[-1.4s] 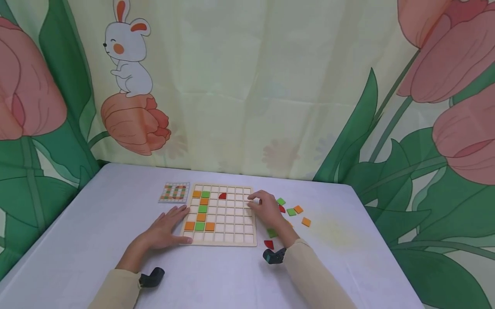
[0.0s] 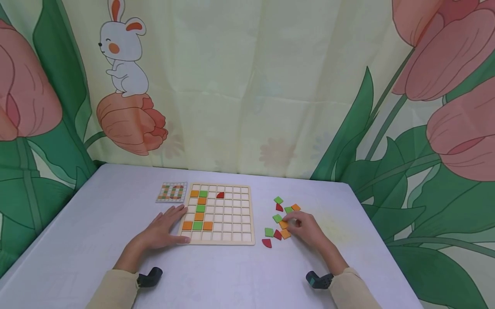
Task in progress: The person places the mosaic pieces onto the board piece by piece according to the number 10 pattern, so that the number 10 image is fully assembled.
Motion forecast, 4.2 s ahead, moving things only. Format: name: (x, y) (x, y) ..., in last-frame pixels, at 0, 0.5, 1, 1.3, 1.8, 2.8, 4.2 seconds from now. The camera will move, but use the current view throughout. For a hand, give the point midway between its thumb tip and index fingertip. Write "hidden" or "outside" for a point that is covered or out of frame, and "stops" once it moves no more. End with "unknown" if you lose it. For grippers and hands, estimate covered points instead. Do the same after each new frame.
orange square tile: (284, 224) (281, 223) (269, 215) (259, 211) (242, 204) (228, 195) (229, 196)
right hand: (287, 225) (282, 224) (271, 217) (260, 212) (244, 204) (232, 197) (254, 201)

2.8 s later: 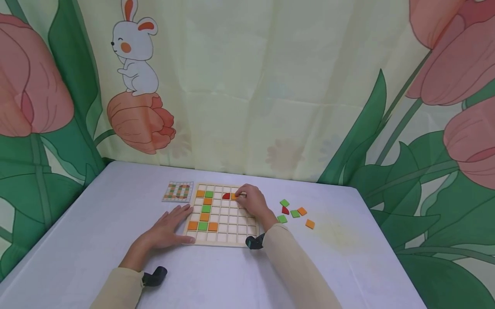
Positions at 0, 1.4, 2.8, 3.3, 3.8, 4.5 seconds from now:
red quarter-circle tile: (285, 210) hidden (283, 208) (276, 205) (257, 201) (243, 198)
right hand: (238, 198) (260, 203) (283, 210) (274, 207) (255, 203) (245, 200)

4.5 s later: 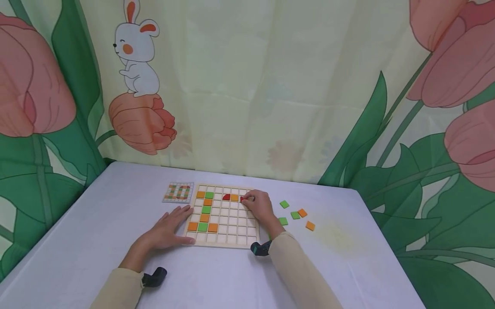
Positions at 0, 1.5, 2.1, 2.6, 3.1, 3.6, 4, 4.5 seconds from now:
green square tile: (274, 237) (274, 237) (274, 237) (274, 236) (273, 235) (265, 223) (254, 214) (245, 208)
right hand: (245, 201) (265, 209) (275, 222) (276, 237) (275, 237) (266, 224) (255, 214) (247, 210)

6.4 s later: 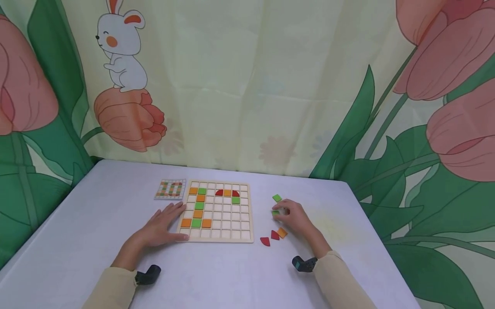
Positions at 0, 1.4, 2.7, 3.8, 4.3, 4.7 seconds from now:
green square tile: (275, 213) (248, 206) (218, 200) stops
right hand: (274, 214) (250, 207) (220, 203) (244, 209) (279, 211) (295, 215)

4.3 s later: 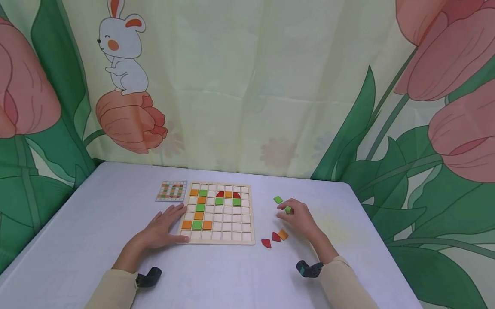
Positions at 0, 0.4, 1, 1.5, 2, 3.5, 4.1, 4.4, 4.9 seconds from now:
orange square tile: (303, 220) (303, 219) (303, 219) (292, 214) (273, 210) (236, 210) stops
right hand: (280, 213) (296, 216) (304, 220) (293, 215) (274, 211) (238, 213) (249, 209) (259, 209) (282, 210)

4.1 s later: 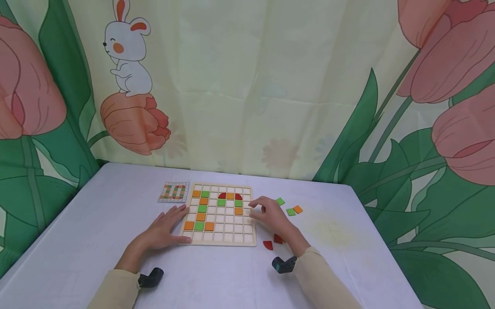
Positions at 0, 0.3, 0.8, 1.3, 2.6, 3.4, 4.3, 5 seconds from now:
orange square tile: (298, 209) (298, 209) (298, 209) (298, 209) (293, 207) (257, 208) (223, 212) (220, 210)
right hand: (251, 211) (261, 211) (283, 211) (300, 212) (296, 208) (260, 209) (227, 214) (226, 214)

